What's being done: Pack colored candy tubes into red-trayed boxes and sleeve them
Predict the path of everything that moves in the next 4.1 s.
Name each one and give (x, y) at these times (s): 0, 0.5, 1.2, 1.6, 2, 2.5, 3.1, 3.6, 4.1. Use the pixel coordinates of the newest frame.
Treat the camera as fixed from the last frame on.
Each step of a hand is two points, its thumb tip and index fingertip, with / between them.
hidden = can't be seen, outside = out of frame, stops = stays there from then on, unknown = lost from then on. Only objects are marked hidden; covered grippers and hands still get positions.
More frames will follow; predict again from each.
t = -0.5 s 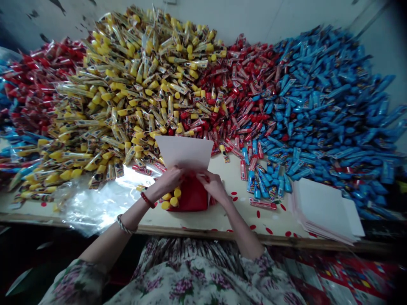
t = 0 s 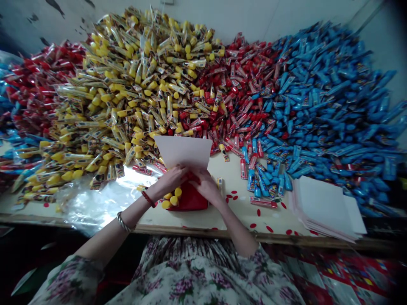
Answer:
left hand: (187, 177)/(189, 175) (186, 178)/(188, 178) (185, 172)/(187, 174) (190, 178)/(190, 177) (185, 169)/(186, 165) (182, 179)/(181, 179) (181, 184)/(181, 185) (184, 184)/(183, 185) (184, 182)/(184, 183)
right hand: (191, 180)/(190, 169) (195, 176)/(190, 169) (194, 177)/(191, 171) (194, 178)/(191, 167) (201, 180)/(198, 174) (203, 183)/(193, 183) (198, 183)/(195, 185) (195, 184)/(192, 173) (195, 186)/(189, 177)

